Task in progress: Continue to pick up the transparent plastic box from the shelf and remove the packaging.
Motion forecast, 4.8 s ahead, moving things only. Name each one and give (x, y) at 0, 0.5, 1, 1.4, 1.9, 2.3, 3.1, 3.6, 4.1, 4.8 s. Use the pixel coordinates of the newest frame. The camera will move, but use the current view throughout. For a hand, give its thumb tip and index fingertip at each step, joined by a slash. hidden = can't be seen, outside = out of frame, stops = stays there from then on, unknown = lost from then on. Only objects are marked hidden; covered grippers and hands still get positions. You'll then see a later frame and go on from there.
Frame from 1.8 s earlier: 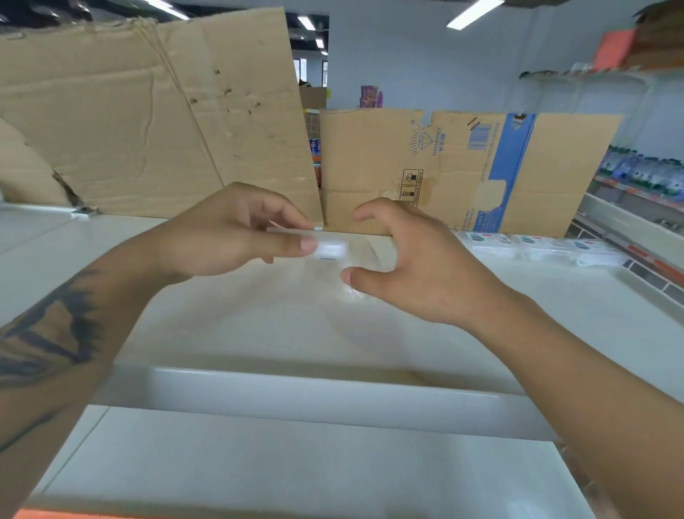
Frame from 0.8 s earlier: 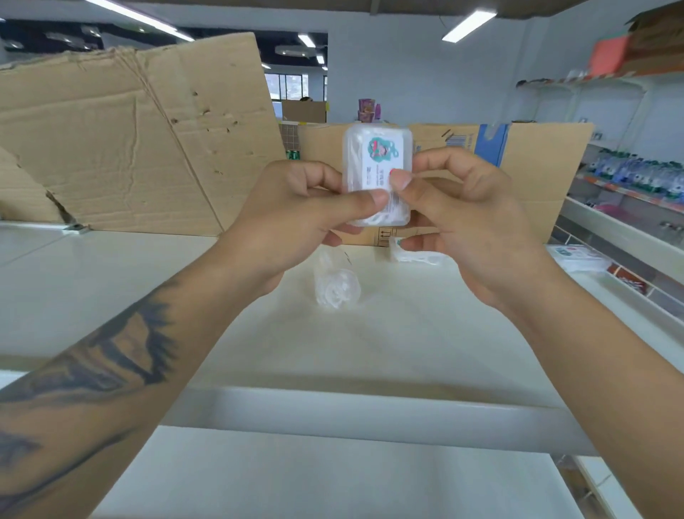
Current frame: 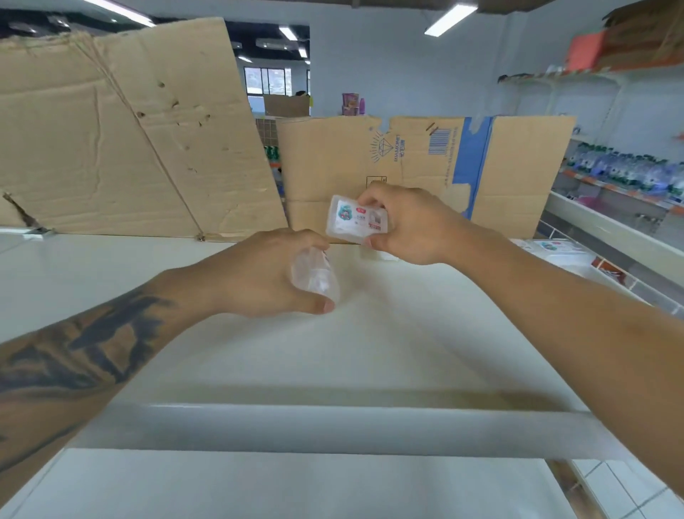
flat clear plastic box: (356, 219) (346, 243) (328, 252) stops
clear round floss-pick jar: (315, 275) (286, 270) (287, 239) (297, 245) (305, 234) (267, 201) (224, 231) (172, 245) stops
left hand: (335, 309)/(334, 245) (300, 302)/(312, 244) (302, 237)/(309, 246) (291, 193)/(320, 228) (299, 271)/(295, 242) (250, 281)/(246, 252) (144, 327)/(169, 288) (132, 323)/(149, 298) outside outside
right hand: (367, 243)/(361, 206) (359, 256)/(351, 237) (311, 270)/(302, 215) (303, 252)/(300, 203) (307, 240)/(314, 202) (270, 210)/(276, 168) (234, 247)/(244, 203) (192, 282)/(221, 229) outside outside

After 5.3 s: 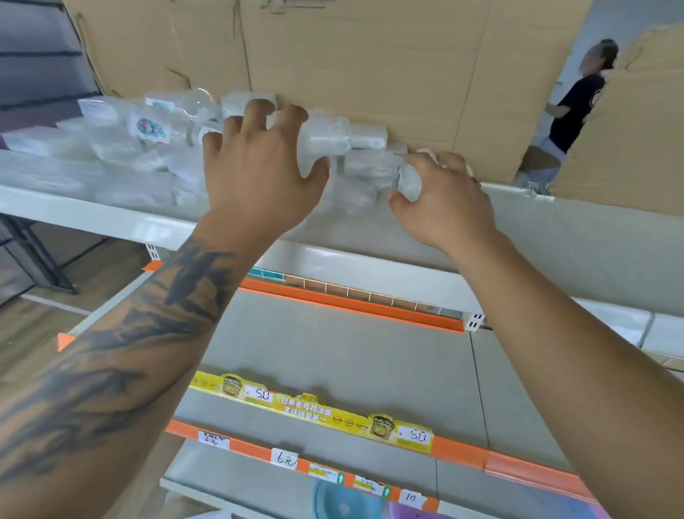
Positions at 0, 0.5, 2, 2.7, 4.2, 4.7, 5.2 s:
clear round floss-pick jar: (413, 178) (416, 177) outside outside outside outside outside
clear round floss-pick jar: (291, 150) (285, 142) outside hidden outside outside outside
left hand: (322, 157)/(295, 114) (308, 171)/(302, 130) outside outside outside outside outside
right hand: (391, 195)/(407, 161) (416, 201)/(411, 176) outside outside outside outside outside

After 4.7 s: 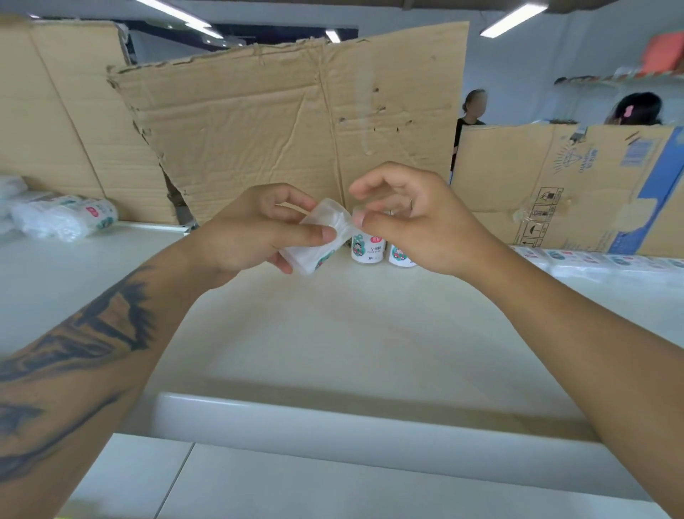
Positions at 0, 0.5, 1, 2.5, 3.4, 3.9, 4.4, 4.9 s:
clear round floss-pick jar: (318, 237) (350, 211) (379, 238) (327, 235) stops
left hand: (336, 240)/(321, 216) (336, 202)/(357, 207) (367, 278)/(364, 256) (322, 277)/(312, 248) (334, 233)/(348, 207) (313, 267)/(307, 224) (176, 421)/(193, 358) outside
right hand: (355, 216)/(352, 195) (360, 195)/(358, 174) (377, 225)/(374, 201) (354, 203)/(358, 184) (409, 229)/(401, 213) (403, 247)/(401, 209) (287, 410)/(335, 352) outside

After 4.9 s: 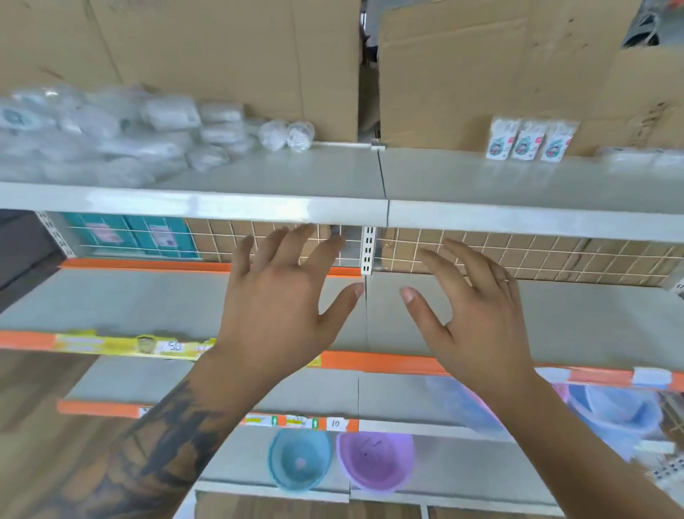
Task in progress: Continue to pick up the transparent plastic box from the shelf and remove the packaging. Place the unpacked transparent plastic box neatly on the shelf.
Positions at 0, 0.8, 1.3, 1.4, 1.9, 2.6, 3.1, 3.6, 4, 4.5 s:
clear round floss-pick jar: (300, 135) (300, 135) (299, 131) (300, 131) (307, 139) (329, 202) (546, 403) outside outside (663, 180)
clear round floss-pick jar: (171, 112) (171, 112) hidden hidden hidden (195, 162) (404, 327) (633, 473) outside (618, 158)
left hand: (350, 285)/(330, 245) (243, 165)/(227, 136) (214, 111)/(199, 80) (211, 114)/(199, 86) (204, 107)/(202, 81) (230, 175)/(238, 130) (423, 341)/(429, 263) (636, 487)/(629, 401) outside/(678, 257) (618, 170)/(602, 135)
right hand: (415, 287)/(427, 254) (272, 147)/(282, 119) (271, 127)/(282, 97) (273, 142)/(282, 116) (278, 150)/(286, 126) (274, 212)/(285, 169) (481, 422)/(563, 376) outside outside (668, 184)/outside

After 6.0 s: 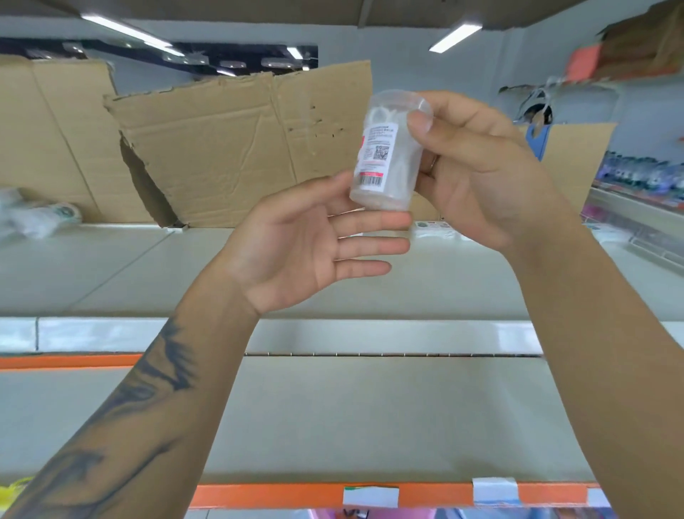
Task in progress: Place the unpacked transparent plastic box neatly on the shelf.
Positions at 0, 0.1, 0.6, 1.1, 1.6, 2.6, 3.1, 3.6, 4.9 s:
clear round floss-pick jar: (390, 151) (391, 151) (366, 196) (348, 225) (353, 225) (344, 245) (344, 245) hidden (352, 225)
clear round floss-pick jar: hidden hidden hidden (276, 264) (277, 263) (325, 227) (311, 213) (314, 232) (325, 226)
left hand: (362, 189)/(388, 203) (358, 192)/(384, 203) (362, 245)/(326, 215) (287, 278)/(276, 238) (274, 275)/(273, 240) (305, 235)/(311, 237) (275, 277)/(265, 265) (244, 313)/(234, 304) (330, 255)/(318, 203)
right hand: (411, 127)/(388, 120) (414, 127)/(389, 115) (354, 185)/(363, 164) (352, 231)/(351, 213) (353, 227)/(354, 207) (340, 209)/(345, 194) (307, 197)/(319, 191) (310, 227)/(320, 211) (354, 234)/(362, 209)

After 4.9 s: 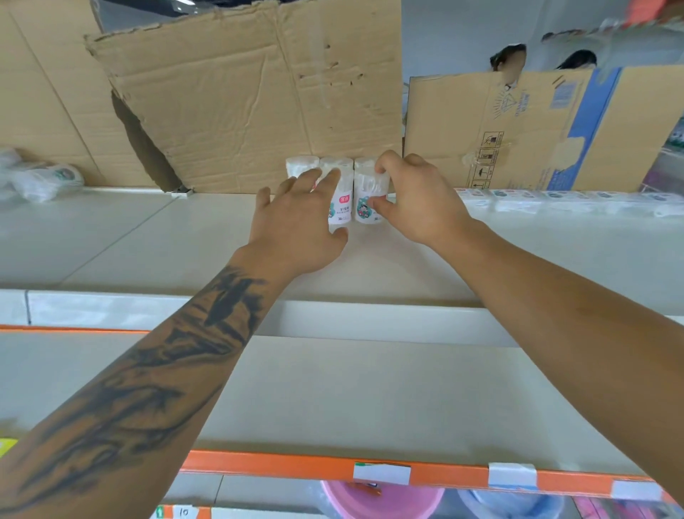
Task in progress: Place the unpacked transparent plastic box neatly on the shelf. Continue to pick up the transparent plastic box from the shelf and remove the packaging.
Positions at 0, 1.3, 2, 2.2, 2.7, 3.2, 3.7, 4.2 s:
clear round floss-pick jar: (371, 193) (62, 365) hidden hidden hidden hidden hidden hidden
clear round floss-pick jar: (339, 193) (21, 351) hidden hidden hidden hidden hidden hidden
clear round floss-pick jar: (48, 181) (48, 181) (48, 181) (48, 181) (47, 184) (46, 187) (70, 180) (68, 191)
left hand: (345, 227)/(332, 166) outside outside outside outside outside outside outside
right hand: (373, 203)/(383, 173) outside/(9, 508) outside outside outside outside (6, 186)/(26, 177) (3, 204)/(15, 187)

